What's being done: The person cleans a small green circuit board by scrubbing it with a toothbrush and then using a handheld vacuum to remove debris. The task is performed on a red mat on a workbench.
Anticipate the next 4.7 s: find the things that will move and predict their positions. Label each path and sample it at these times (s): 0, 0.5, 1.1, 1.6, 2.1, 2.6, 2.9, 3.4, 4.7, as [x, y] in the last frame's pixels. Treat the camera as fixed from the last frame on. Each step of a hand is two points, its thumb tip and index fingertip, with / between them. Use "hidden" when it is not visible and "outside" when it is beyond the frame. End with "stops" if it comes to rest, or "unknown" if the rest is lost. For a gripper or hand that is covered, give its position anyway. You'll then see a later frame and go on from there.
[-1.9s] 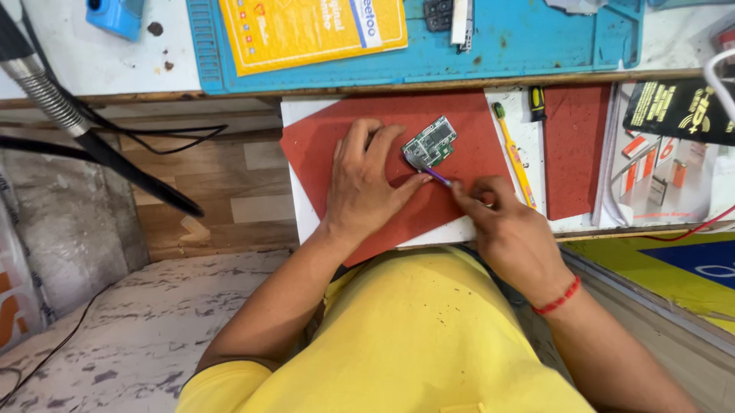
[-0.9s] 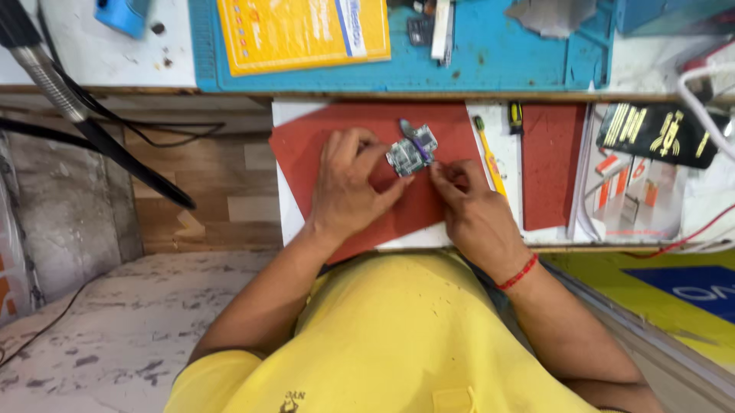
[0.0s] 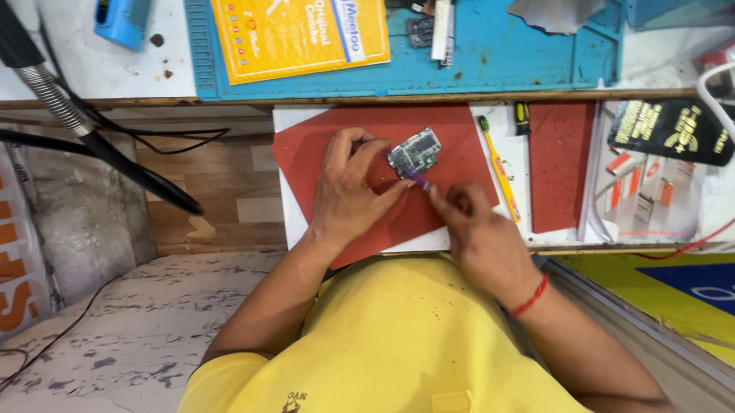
purple toothbrush: [418, 180] [420, 177] [413, 162] [446, 149] [444, 150] [431, 176] [421, 174] [445, 147] [420, 170]
right hand: [457, 224]/[432, 187] [463, 217]/[437, 185] [464, 208]/[432, 178] [481, 197]/[462, 161] [478, 202]/[460, 165] [468, 215]/[440, 181] [462, 220]/[438, 186] [475, 203]/[460, 163] [465, 216]/[438, 182]

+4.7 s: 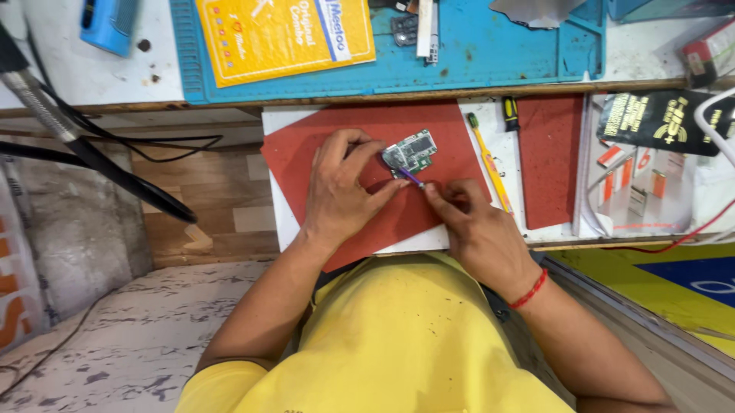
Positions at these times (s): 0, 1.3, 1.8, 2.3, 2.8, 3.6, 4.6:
purple toothbrush: [408, 176] [412, 182] [433, 185] [434, 261] [432, 183] [394, 190] [416, 182]
left hand: [402, 184]/[382, 146] [400, 189]/[387, 145] [406, 199]/[383, 158] [414, 273]/[394, 241] [406, 222]/[381, 189] [392, 202]/[365, 183] [394, 199]/[362, 173]
right hand: [455, 220]/[426, 187] [457, 227]/[428, 192] [470, 239]/[450, 194] [464, 297]/[450, 266] [464, 239]/[439, 197] [448, 228]/[413, 187] [454, 224]/[429, 180]

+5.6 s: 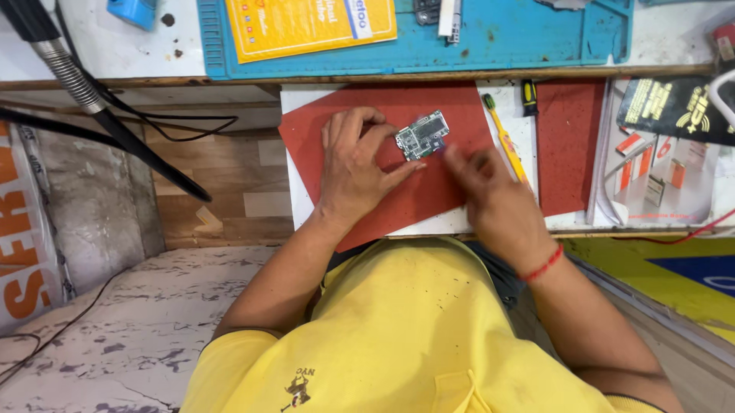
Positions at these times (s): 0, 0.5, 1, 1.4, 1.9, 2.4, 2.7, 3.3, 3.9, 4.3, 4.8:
purple toothbrush: [439, 146] [423, 150] [424, 151] [426, 165] [420, 158] [445, 136] [426, 160] [447, 138] [431, 168] [452, 141] [443, 147]
right hand: [473, 198]/[445, 160] [465, 196]/[435, 159] [473, 189]/[445, 146] [473, 209]/[447, 165] [472, 190]/[443, 150] [476, 191]/[451, 148] [471, 197]/[444, 156] [478, 185]/[454, 143] [474, 216]/[446, 172] [477, 195]/[455, 149] [473, 202]/[453, 159]

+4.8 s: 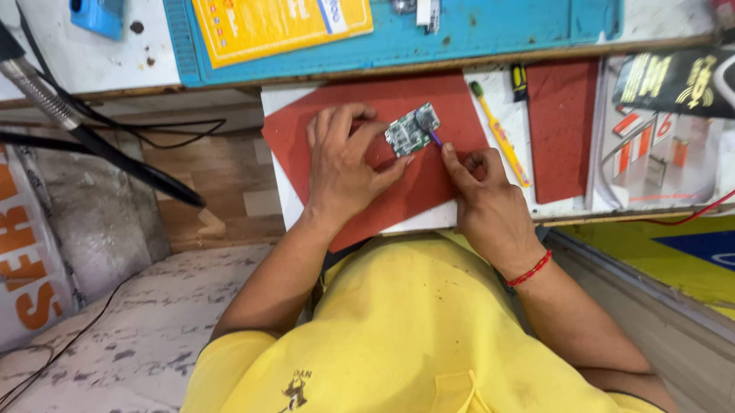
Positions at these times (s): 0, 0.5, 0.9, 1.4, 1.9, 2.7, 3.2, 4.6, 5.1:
purple toothbrush: [434, 138] [429, 145] [439, 119] [433, 121] [433, 129] [423, 158] [417, 147] [414, 157] [422, 146]
right hand: [469, 193]/[445, 149] [468, 192]/[438, 151] [473, 171]/[448, 129] [472, 181]/[439, 139] [475, 178]/[439, 140] [468, 192]/[434, 155] [469, 187]/[438, 146] [472, 186]/[436, 146] [468, 178]/[438, 137]

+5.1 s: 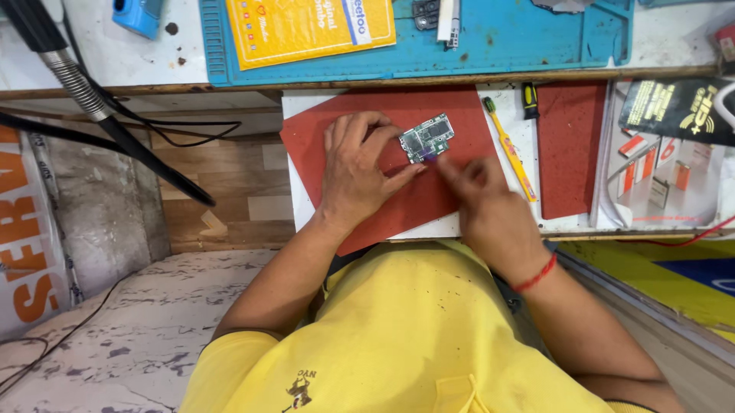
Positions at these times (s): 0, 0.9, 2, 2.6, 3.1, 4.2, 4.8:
purple toothbrush: [430, 156] [425, 164] [423, 148] [430, 157] [456, 133] [460, 134] [460, 138]
left hand: [418, 169]/[398, 135] [416, 170]/[398, 135] [418, 173]/[397, 132] [417, 168]/[398, 134] outside/[578, 348] [624, 399]/[676, 309] [427, 173]/[411, 135]
right hand: [472, 189]/[446, 148] [480, 197]/[445, 156] [458, 197]/[433, 158] [472, 201]/[448, 160] [478, 175]/[470, 146] [479, 174]/[471, 143] [487, 198]/[463, 156]

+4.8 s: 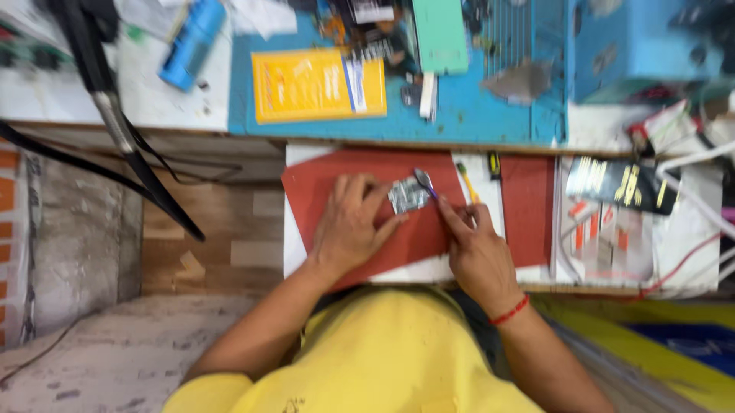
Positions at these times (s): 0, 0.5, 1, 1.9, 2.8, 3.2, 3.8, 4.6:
purple toothbrush: [431, 192] [427, 190] [405, 205] [431, 187] [427, 183] [409, 207] [414, 212] [426, 194]
right hand: [455, 245]/[433, 207] [450, 235]/[429, 201] [443, 238]/[420, 205] [457, 242]/[433, 202] [450, 230]/[430, 194] [448, 235]/[423, 198] [440, 244]/[421, 209] [452, 237]/[431, 202]

